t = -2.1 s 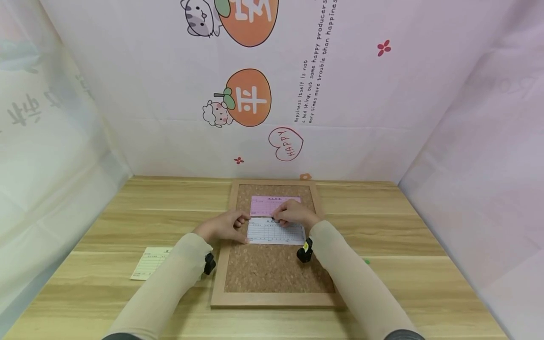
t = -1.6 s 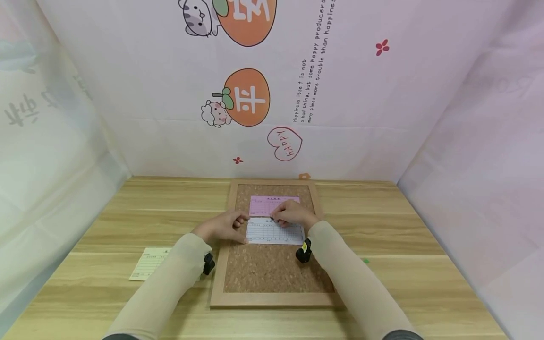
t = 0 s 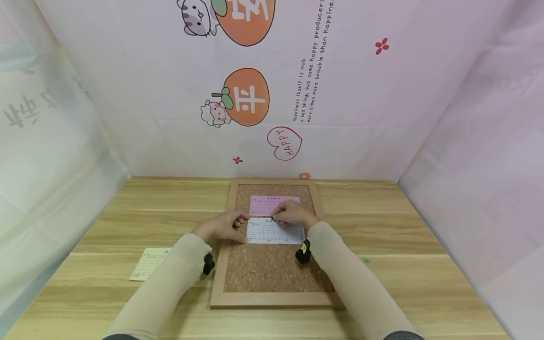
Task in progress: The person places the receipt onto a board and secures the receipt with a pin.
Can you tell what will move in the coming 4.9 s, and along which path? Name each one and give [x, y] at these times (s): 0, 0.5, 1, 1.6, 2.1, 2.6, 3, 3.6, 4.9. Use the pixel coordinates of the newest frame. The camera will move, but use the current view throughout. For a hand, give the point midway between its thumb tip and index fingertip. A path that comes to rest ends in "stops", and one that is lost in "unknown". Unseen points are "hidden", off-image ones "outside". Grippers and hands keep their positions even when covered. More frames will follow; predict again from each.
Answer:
right hand: [278, 217] [278, 219] [278, 219] [278, 218] [278, 217] [279, 215] [279, 216] [286, 216] [312, 221]

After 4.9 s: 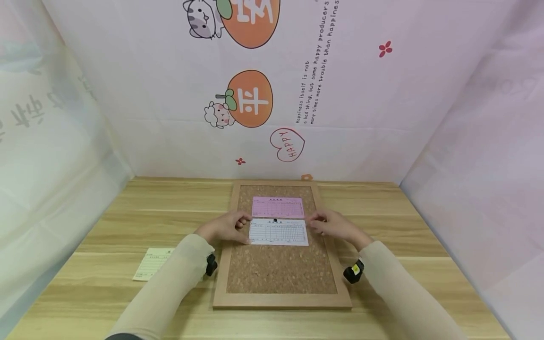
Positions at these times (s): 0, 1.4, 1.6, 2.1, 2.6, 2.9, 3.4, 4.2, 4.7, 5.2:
yellow receipt: [160, 263] [160, 263] [160, 263] [160, 263] [160, 263] [160, 263] [160, 263] [160, 263] [160, 263] [179, 267]
left hand: [256, 231] [256, 231] [256, 231] [255, 230] [252, 230] [247, 231] [227, 235] [192, 244] [174, 251] [166, 253]

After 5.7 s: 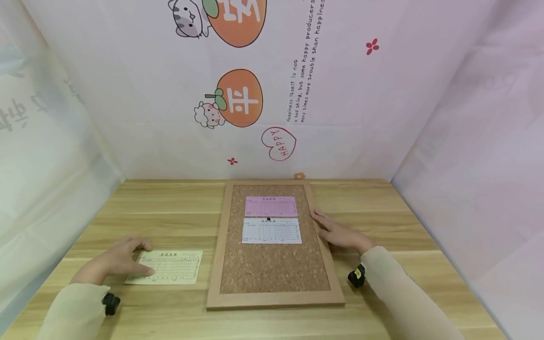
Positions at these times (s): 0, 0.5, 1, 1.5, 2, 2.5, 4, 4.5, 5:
yellow receipt: [166, 266] [166, 267] [166, 268] [164, 269] [164, 268] [164, 267] [176, 253] [187, 249] [204, 242]
left hand: [157, 261] [156, 264] [155, 264] [158, 262] [157, 263] [154, 253] [164, 238] [175, 235] [190, 231]

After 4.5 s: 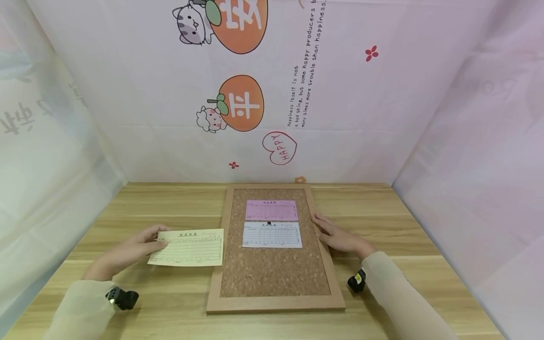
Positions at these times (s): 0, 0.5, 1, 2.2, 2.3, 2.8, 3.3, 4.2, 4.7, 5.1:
yellow receipt: [188, 247] [204, 244] [219, 247] [239, 251] [240, 252] [251, 252] [259, 254] [267, 259] [270, 265] [270, 267]
left hand: [176, 238] [190, 234] [206, 237] [226, 241] [227, 241] [238, 241] [245, 243] [248, 245] [251, 251] [251, 254]

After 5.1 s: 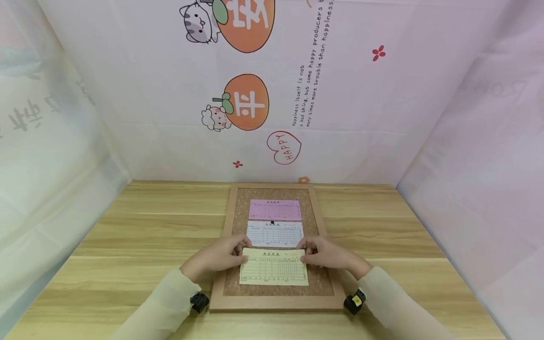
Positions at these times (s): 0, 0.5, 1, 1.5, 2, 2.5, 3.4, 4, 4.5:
left hand: [255, 254] [254, 255] [252, 257] [250, 265] stops
right hand: [305, 256] [305, 255] [305, 256] [305, 256] [305, 255] [309, 251] [331, 240] [352, 246] [368, 257]

